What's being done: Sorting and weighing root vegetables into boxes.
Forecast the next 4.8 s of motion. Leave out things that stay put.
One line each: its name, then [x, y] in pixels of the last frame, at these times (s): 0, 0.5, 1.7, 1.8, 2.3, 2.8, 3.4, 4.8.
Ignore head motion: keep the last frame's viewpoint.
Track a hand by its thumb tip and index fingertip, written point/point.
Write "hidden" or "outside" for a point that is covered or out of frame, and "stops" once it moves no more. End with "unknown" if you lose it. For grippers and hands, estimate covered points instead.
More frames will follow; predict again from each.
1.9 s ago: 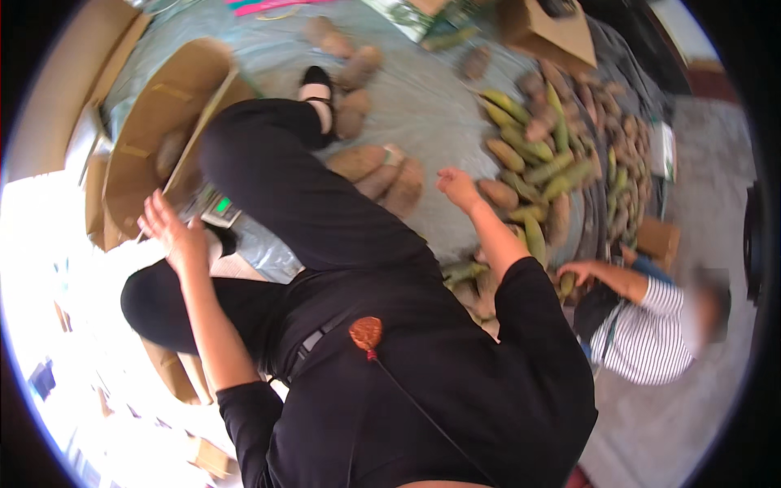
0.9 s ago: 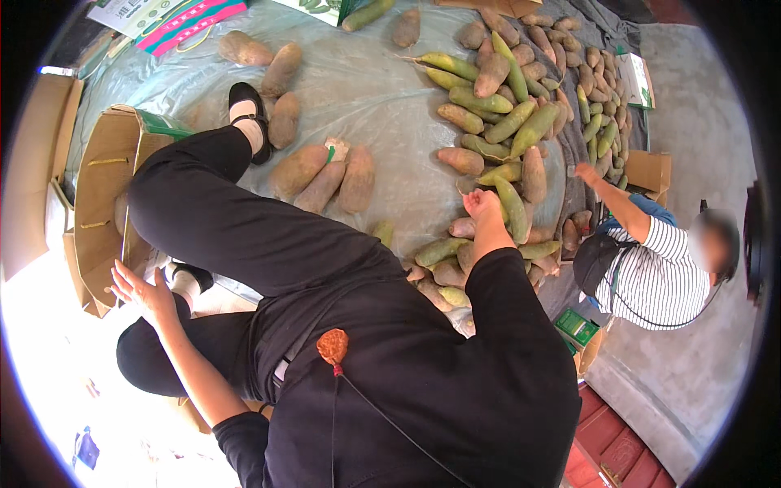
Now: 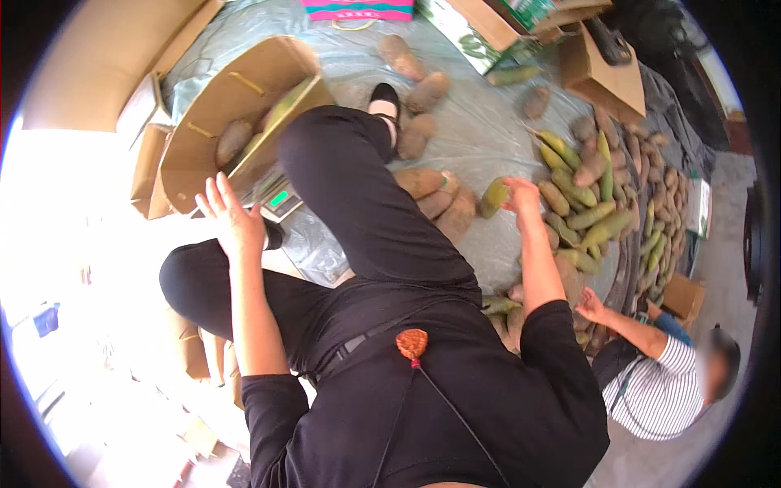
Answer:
long green radish: [493, 196] [298, 24] hidden hidden hidden hidden [238, 163] [238, 163]
reddish-brown radish: hidden hidden hidden hidden [509, 325] [512, 315] [495, 268] hidden
left hand: [254, 206]/[219, 175] [255, 205]/[219, 174] [252, 196]/[223, 166] [238, 203]/[207, 174] [239, 189]/[208, 161] [237, 204]/[209, 175] [253, 205]/[217, 174] [255, 199]/[222, 170]
right hand: [510, 184]/[503, 178] [325, 3]/[305, 6] [481, 276]/[478, 272] [467, 270]/[463, 268] [527, 302]/[532, 300] [507, 325]/[525, 307] [491, 283]/[504, 257] [411, 7]/outside

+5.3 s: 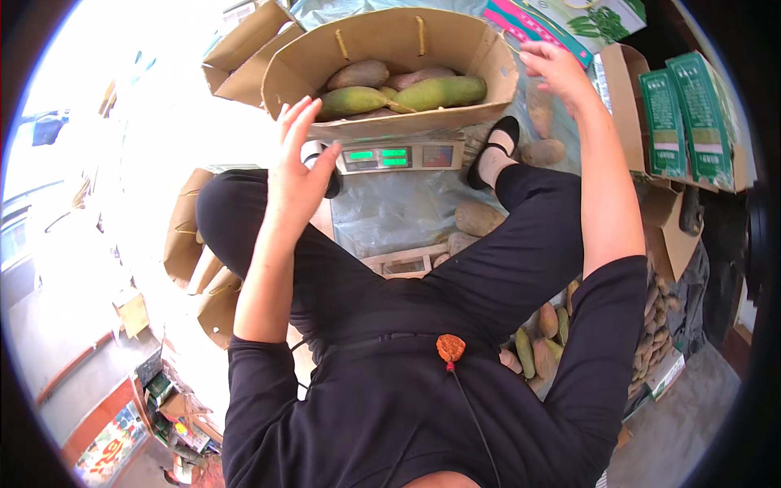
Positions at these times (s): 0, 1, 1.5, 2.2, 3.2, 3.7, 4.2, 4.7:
open rounded cardboard box with yellow handles: [390, 76] [385, 78] [389, 84] [373, 79] [225, 112] [202, 139] [188, 161] [188, 161]
left hand: [334, 147]/[320, 105] [286, 99]/[291, 99] [293, 94]/[295, 99] [287, 106]/[290, 105] [174, 133]/[183, 135] [160, 166]/[165, 169] [160, 221]/[159, 223] [185, 285]/[183, 282]
right hand: [519, 58]/[520, 52] [505, 73]/[511, 80] [506, 69]/[510, 75] [498, 56]/[496, 56] [295, 80]/[299, 77] [254, 109]/[255, 105] [225, 128]/[240, 124] [254, 207]/[250, 193]

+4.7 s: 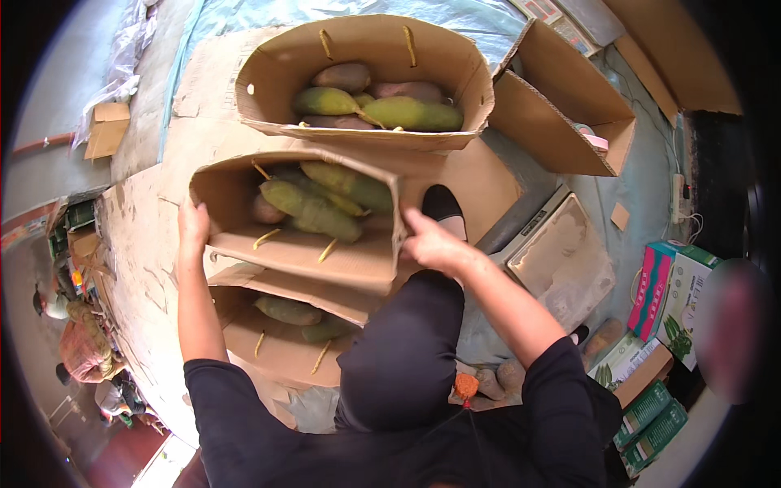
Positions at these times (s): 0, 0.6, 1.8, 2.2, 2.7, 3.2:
open rounded cardboard box with yellow handles: [364, 85] [381, 80] [460, 223] stops
open rectangular cardboard box of green radishes: [297, 217] [329, 232] [378, 339] stops
left hand: [200, 202]/[199, 193] [238, 151]/[232, 117] [287, 146]/[281, 139] [388, 160]/[387, 141] [583, 349]/[602, 325] [623, 299]/[613, 287]
right hand: [398, 247]/[393, 207] [472, 140]/[467, 133] [545, 332]/[548, 314] [579, 389]/[589, 371] [648, 422]/[659, 408] [616, 429]/[622, 420]

